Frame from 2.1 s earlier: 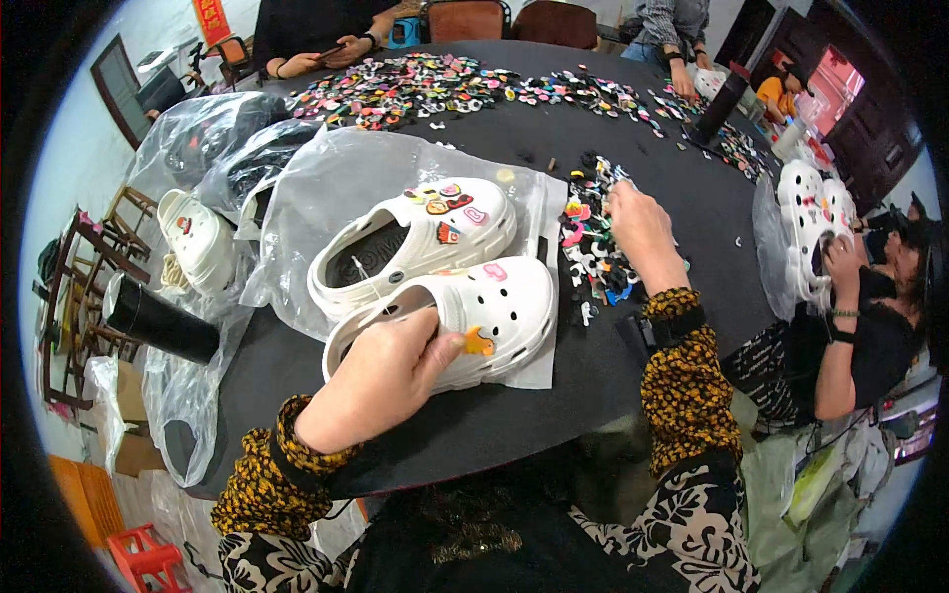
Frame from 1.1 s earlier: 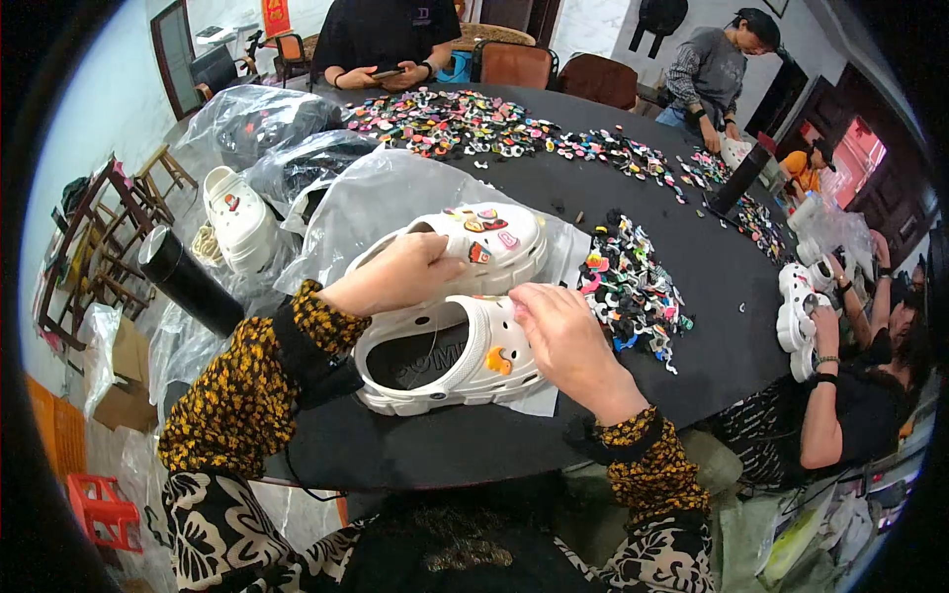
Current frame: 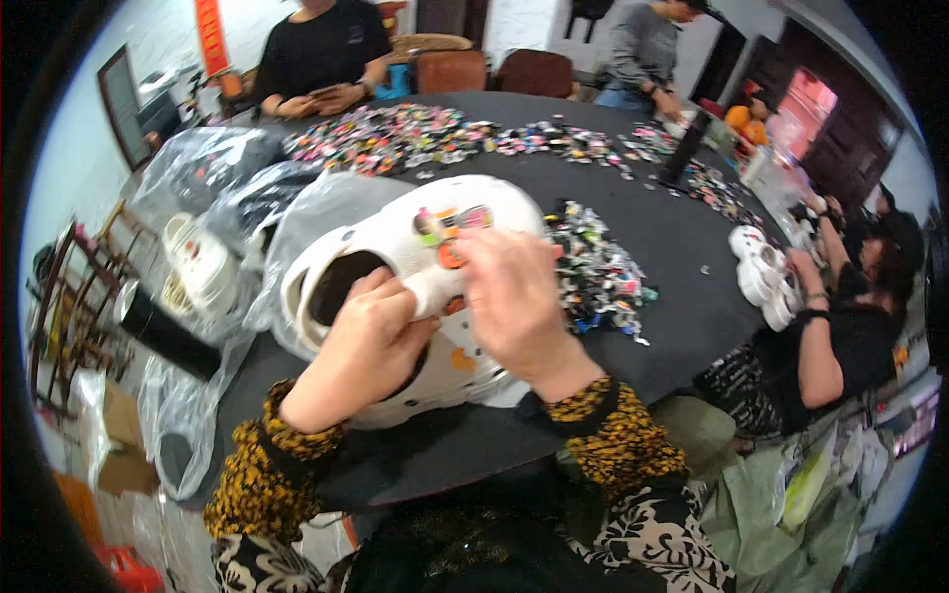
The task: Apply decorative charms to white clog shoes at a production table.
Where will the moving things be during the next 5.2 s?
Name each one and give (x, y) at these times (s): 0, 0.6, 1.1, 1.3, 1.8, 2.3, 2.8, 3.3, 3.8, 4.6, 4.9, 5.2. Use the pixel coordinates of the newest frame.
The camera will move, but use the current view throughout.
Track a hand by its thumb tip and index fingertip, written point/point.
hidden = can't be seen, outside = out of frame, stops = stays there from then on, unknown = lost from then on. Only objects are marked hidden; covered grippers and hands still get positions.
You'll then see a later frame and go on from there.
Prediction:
white clog with fries and letter B charms: (423, 245) (459, 241) (501, 252) (489, 255) (485, 258) (482, 220) (394, 252) (379, 258) (386, 257) (392, 254) (403, 259) (404, 257)
round orange face charm: (451, 255) hidden hidden hidden hidden hidden (433, 260) (433, 260) (427, 270) hidden hidden hidden
left hand: (432, 324)/(428, 313) (398, 282)/(368, 310) (418, 312)/(398, 337) (405, 314)/(376, 352) (422, 308)/(431, 296) (394, 269)/(409, 250) (411, 266)/(419, 256) (403, 279)/(414, 245) (406, 280)/(416, 250) (406, 275)/(422, 244) stops
right hand: (469, 275)/(464, 242) (418, 246)/(429, 216) (437, 259)/(454, 238) (421, 281)/(433, 246) (433, 274)/(447, 251) (435, 225)/(448, 205) (445, 216)/(441, 205) (439, 237)/(430, 224) (430, 269)/(418, 244) (430, 251)/(424, 238) (574, 193)/(573, 188) (582, 206)/(582, 202)

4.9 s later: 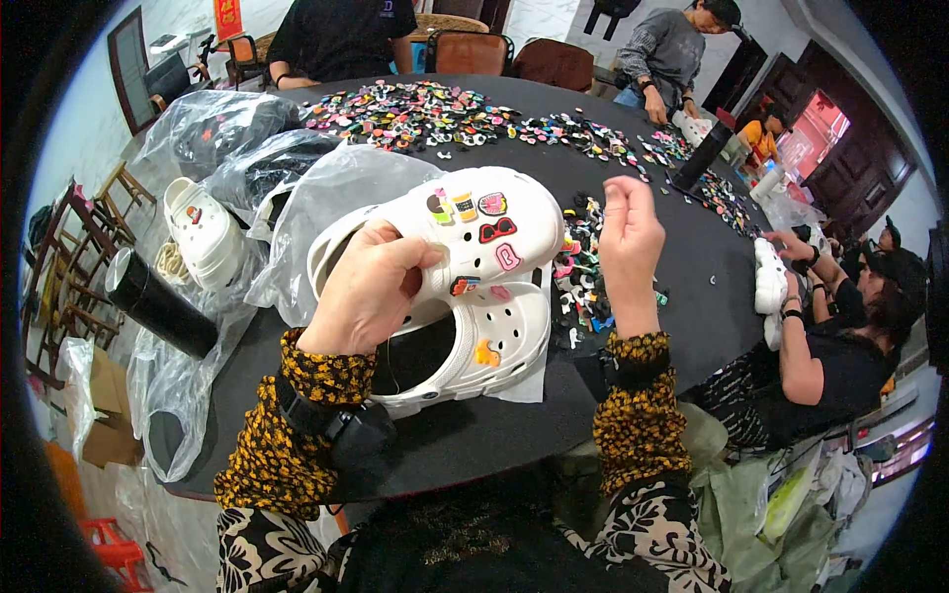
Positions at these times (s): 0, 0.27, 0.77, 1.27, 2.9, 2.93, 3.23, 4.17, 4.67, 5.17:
white clog with fries and letter B charms: (437, 237) (438, 236) (423, 239) (413, 235) (414, 236) (414, 235) (414, 234) (401, 235) (400, 235) (407, 239)
left hand: (437, 252)/(453, 221) (440, 248)/(454, 217) (431, 249)/(450, 219) (440, 255)/(461, 218) (439, 269)/(467, 207) (439, 267)/(466, 207) (435, 256)/(456, 217) (439, 254)/(451, 214) (438, 250)/(452, 213) (417, 223)/(439, 204)
right hand: (613, 189)/(611, 185) (613, 203)/(612, 199) (496, 216)/(485, 201) (500, 191)/(491, 181) (585, 164)/(577, 155) (599, 160)/(592, 153) (585, 205)/(587, 207) (462, 211)/(457, 174) (459, 206)/(461, 182) (578, 189)/(578, 192)

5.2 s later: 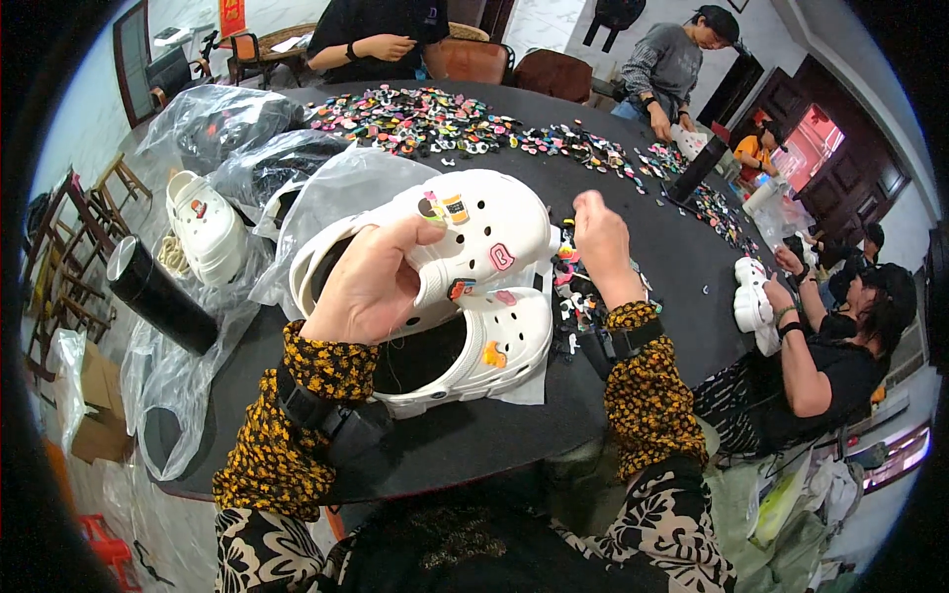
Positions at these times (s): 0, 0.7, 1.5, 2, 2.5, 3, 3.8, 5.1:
white clog with fries and letter B charms: (424, 240) (418, 239) (423, 246) (415, 241) (394, 235) (410, 241) (407, 260) (408, 256)
left hand: (436, 225)/(455, 208) (451, 219)/(469, 206) (426, 199)/(443, 192) (403, 201)/(430, 199) (390, 212)/(407, 205) (424, 228)/(436, 227) (384, 250)/(387, 262) (401, 318)/(412, 313)
right hand: (582, 199)/(583, 202) (466, 217)/(460, 180) (600, 154)/(599, 145) (604, 230)/(606, 231) (574, 222)/(570, 213) (504, 240)/(513, 208) (507, 250)/(519, 220) (586, 236)/(587, 219)

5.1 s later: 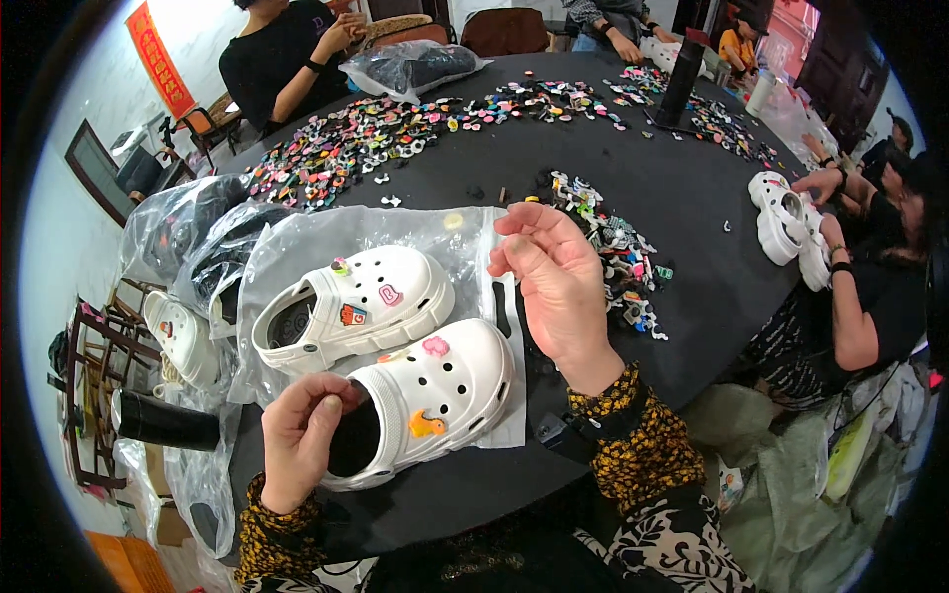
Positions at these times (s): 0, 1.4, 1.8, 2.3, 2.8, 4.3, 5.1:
pink and white cartoon charm: hidden hidden hidden hidden hidden (552, 320) (488, 351)
left hand: (333, 398)/(345, 388) (231, 388)/(284, 345) (183, 521)/(177, 466) (203, 546)/(204, 515) (302, 486)/(297, 462) (357, 480)/(344, 462) (360, 466)/(351, 428)
right hand: (515, 237)/(512, 213) (580, 207)/(536, 207) (618, 193)/(570, 190) (849, 434)/(768, 441) (603, 338)/(604, 321) (565, 310)/(548, 305) (503, 358)/(492, 339)

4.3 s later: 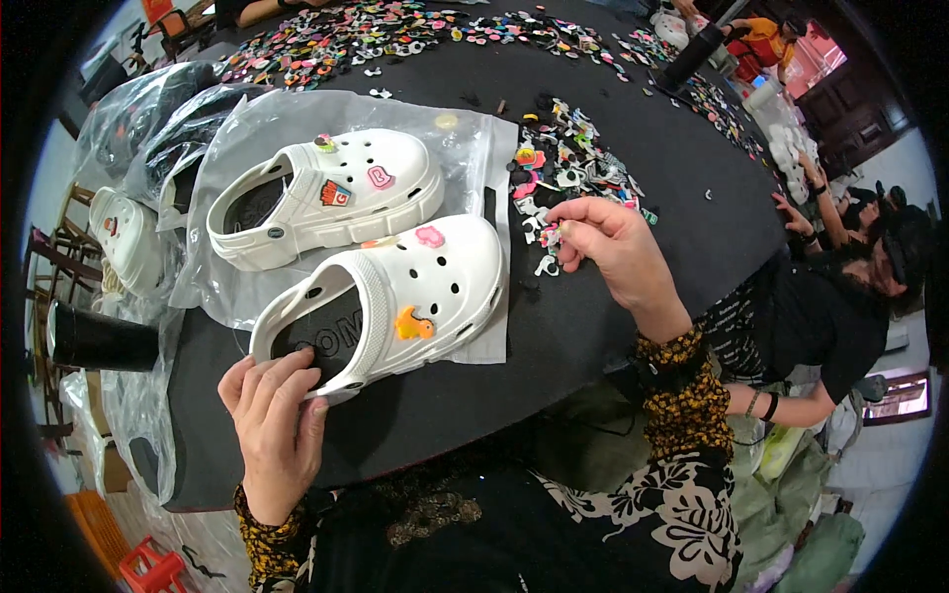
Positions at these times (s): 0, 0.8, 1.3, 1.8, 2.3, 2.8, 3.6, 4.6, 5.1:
pink and white cartoon charm: (550, 234) (489, 253) (491, 238) (425, 261) (425, 266) (425, 262) (427, 264) (465, 244) (444, 264)
left hand: (320, 396)/(308, 375) (335, 377)/(327, 328) (395, 308)/(399, 301) (394, 303)/(408, 293) (399, 307)/(411, 291) stops
right hand: (567, 226)/(548, 219) (505, 262)/(495, 239) (510, 239)/(501, 233) (449, 270)/(441, 243) (452, 282)/(436, 256) (450, 285)/(439, 257) (453, 294)/(439, 269) (481, 239)/(469, 228) (462, 285)/(458, 253)

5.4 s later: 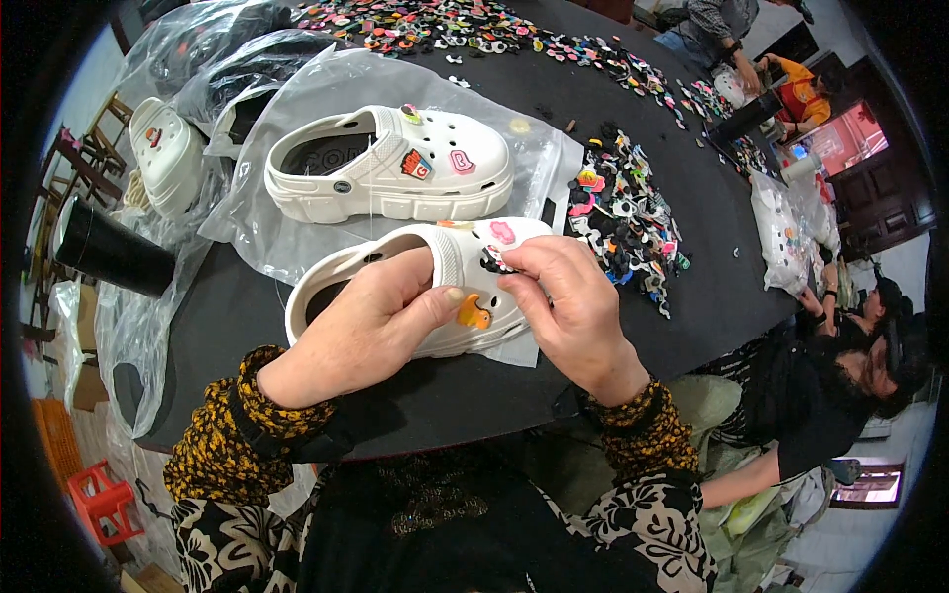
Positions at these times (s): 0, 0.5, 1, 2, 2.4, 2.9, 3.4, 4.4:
pink and white cartoon charm: (495, 261) (497, 262) (497, 255) (488, 258) (485, 267) (476, 274) (475, 267) (482, 263)
left hand: (457, 294)/(466, 277) (456, 294)/(465, 280) (458, 296)/(467, 282) (455, 295)/(462, 286) (455, 296)/(456, 289) (454, 302)/(447, 311) (450, 291)/(459, 288) (447, 301)/(453, 277)
right hand: (507, 286)/(511, 256) (521, 284)/(520, 260) (506, 272)/(514, 251) (520, 288)/(499, 260) (525, 313)/(494, 271) (521, 321)/(485, 280) (528, 300)/(494, 268) (592, 271)/(573, 239)

